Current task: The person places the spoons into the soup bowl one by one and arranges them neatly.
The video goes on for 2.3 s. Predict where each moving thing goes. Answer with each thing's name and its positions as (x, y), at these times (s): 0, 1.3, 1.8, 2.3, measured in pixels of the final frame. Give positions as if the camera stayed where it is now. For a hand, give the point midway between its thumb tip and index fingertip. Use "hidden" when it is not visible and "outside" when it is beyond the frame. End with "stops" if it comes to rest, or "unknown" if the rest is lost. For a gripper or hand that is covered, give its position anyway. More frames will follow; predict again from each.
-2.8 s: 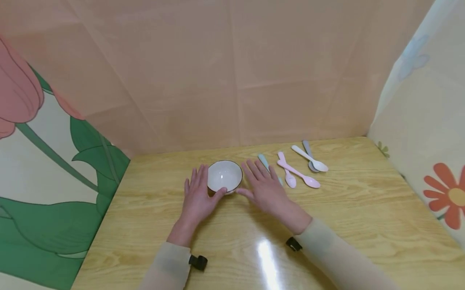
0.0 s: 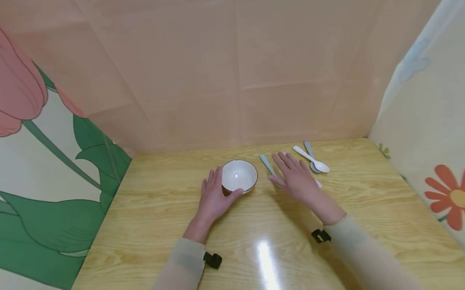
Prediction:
right hand: (279, 166) (274, 158) (274, 160) (275, 163)

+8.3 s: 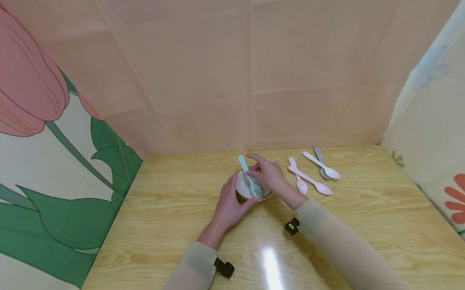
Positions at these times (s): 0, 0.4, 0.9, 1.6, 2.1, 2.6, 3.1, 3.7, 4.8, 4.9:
right hand: (255, 163) (255, 166) (261, 164) (279, 162) (292, 163) (305, 163) (311, 166) (312, 170) stops

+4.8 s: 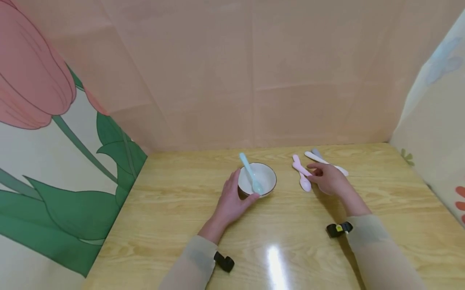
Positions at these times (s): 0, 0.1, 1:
pink spoon: (312, 177) (312, 177) (307, 166)
right hand: (316, 172) (316, 171) (311, 158)

